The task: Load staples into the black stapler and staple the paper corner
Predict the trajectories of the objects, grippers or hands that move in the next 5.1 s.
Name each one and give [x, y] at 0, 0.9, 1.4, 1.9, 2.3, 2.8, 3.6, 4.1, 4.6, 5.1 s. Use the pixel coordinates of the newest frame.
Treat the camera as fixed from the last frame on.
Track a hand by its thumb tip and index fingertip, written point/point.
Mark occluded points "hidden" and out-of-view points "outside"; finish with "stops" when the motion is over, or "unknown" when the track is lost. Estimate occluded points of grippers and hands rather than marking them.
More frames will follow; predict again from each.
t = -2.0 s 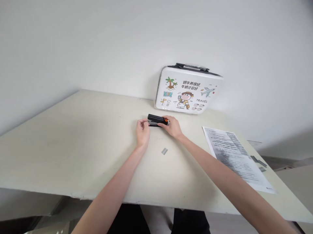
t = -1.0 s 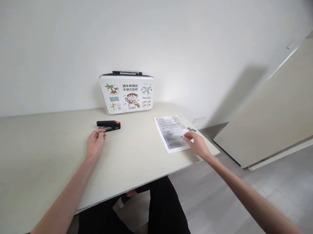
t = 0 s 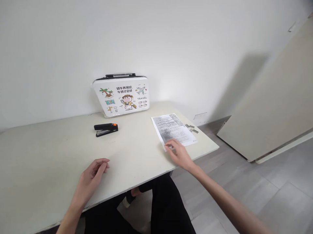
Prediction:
black stapler with orange button: [106, 129] [106, 129] [106, 129] [106, 129] [106, 129] [106, 129] [109, 131] [126, 132] [153, 152] [154, 151]
printed paper sheets: [173, 130] [173, 130] [173, 131] [148, 151] [135, 162] [111, 173] [102, 173] [102, 173] [102, 173] [95, 170]
left hand: [107, 163]/[108, 163] [109, 165]/[110, 165] [109, 165]/[111, 166] [108, 166]/[110, 166] [118, 171]/[116, 162] [107, 170]/[109, 164] [107, 131]/[105, 126] [123, 134]/[124, 129] [152, 153]/[151, 144] [111, 162]/[110, 152]
right hand: [167, 147]/[165, 148] [161, 151]/[161, 145] [168, 146]/[169, 137] [154, 172]/[151, 161] [154, 163]/[150, 154] [132, 177]/[129, 166] [155, 157]/[151, 154] [157, 153]/[154, 149] [163, 145]/[158, 147] [164, 143]/[160, 145]

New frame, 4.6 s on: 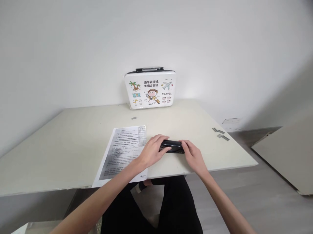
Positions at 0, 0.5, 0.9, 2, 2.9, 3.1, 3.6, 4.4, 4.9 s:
printed paper sheets: [123, 153] [119, 150] [121, 147] stops
silver strip of staples: [134, 118] [134, 118] [134, 118] hidden [141, 117] [142, 115] [136, 131] [145, 135] [157, 142]
left hand: [170, 148]/[170, 139] [131, 147]/[131, 138] [162, 150]/[161, 144] [135, 117]/[136, 118] [140, 118]/[139, 120] [138, 116]/[139, 117] [133, 133]/[133, 134] [142, 137]/[142, 143] [154, 145]/[156, 144]
right hand: [183, 142]/[177, 143] [185, 141]/[179, 142] [184, 141]/[180, 140] [175, 148]/[175, 140] stops

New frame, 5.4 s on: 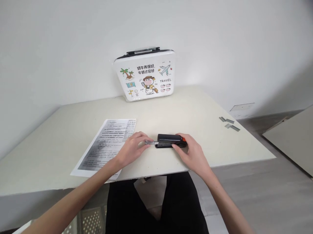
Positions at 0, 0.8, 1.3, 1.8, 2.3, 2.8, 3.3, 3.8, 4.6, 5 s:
black stapler with orange button: [171, 140] [170, 148] [168, 150] [168, 151] [170, 150] [164, 153] stops
printed paper sheets: [107, 146] [107, 146] [107, 146] [106, 156] [115, 165] [120, 166] [124, 165] [125, 166] [127, 166] [128, 167]
left hand: [150, 144]/[153, 142] [160, 158]/[162, 144] [149, 157]/[150, 142] [115, 183]/[127, 169] [135, 194]/[152, 179] [155, 163]/[157, 141] [160, 165]/[159, 141] stops
right hand: [175, 144]/[175, 136] [171, 150]/[172, 143] [170, 150]/[172, 144] [169, 153]/[172, 146] [169, 154]/[173, 147] [158, 142]/[155, 134] [151, 141]/[150, 136] stops

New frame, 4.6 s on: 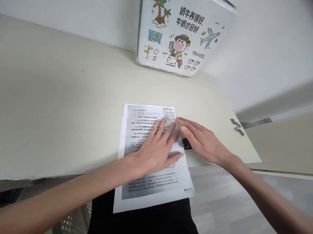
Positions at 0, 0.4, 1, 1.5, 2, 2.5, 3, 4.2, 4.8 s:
black stapler with orange button: [187, 143] [187, 144] [180, 144] [205, 146] [229, 148] [254, 155] [174, 102] [163, 102] [161, 100]
printed paper sheets: [152, 156] [152, 157] [152, 157] [144, 156] [171, 141] [217, 119] [214, 121] stops
left hand: [184, 156]/[182, 129] [185, 156]/[182, 130] [185, 157]/[180, 130] [161, 157]/[165, 129] [155, 155]/[163, 124] [216, 120]/[203, 107] [137, 74]/[138, 83] [129, 70]/[133, 82] [134, 88]/[145, 90]
right hand: [183, 129]/[174, 121] [182, 130]/[173, 122] [177, 131]/[170, 120] [206, 150]/[204, 143] [234, 152]/[232, 148] [260, 160]/[257, 155] [174, 107]/[175, 102] [164, 106]/[164, 101] [170, 107]/[160, 109]

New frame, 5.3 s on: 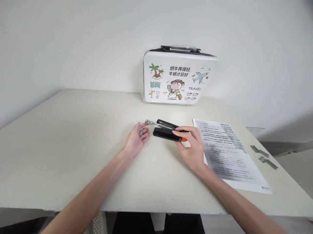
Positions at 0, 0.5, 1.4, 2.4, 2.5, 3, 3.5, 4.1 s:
black stapler with orange button: [169, 131] [173, 130] [132, 112] stops
left hand: [141, 120]/[147, 125] [149, 121]/[160, 129] [141, 126]/[149, 127] [147, 119]/[161, 125] [147, 119]/[160, 124] [144, 117]/[157, 123] [144, 117]/[155, 121] [145, 118]/[154, 123]
right hand: [179, 138]/[173, 134] [176, 134]/[178, 130] [142, 129]/[141, 122] [261, 157]/[256, 148] [260, 157]/[258, 145] [268, 157]/[271, 146] [280, 157]/[270, 154] [261, 159]/[265, 148]

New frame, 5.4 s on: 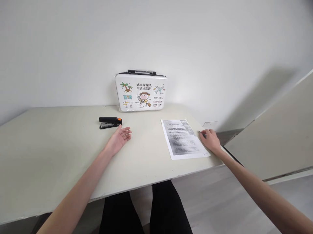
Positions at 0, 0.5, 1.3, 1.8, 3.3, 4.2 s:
small bunch of staple strips: [204, 135] [204, 135] [207, 131] [149, 119] [124, 132] [124, 132]
long strip of staples: [210, 145] [210, 145] [210, 145] [210, 145] [212, 143] [135, 128]
left hand: [122, 126]/[129, 129] [123, 125]/[129, 129] [122, 126]/[130, 129] [122, 126]/[126, 129] [127, 138]/[123, 132] [122, 135]/[119, 130]
right hand: [200, 134]/[201, 134] [200, 134]/[201, 135] [205, 129]/[206, 132] [149, 119]/[150, 120] [213, 144]/[214, 142] [137, 129]/[136, 127]

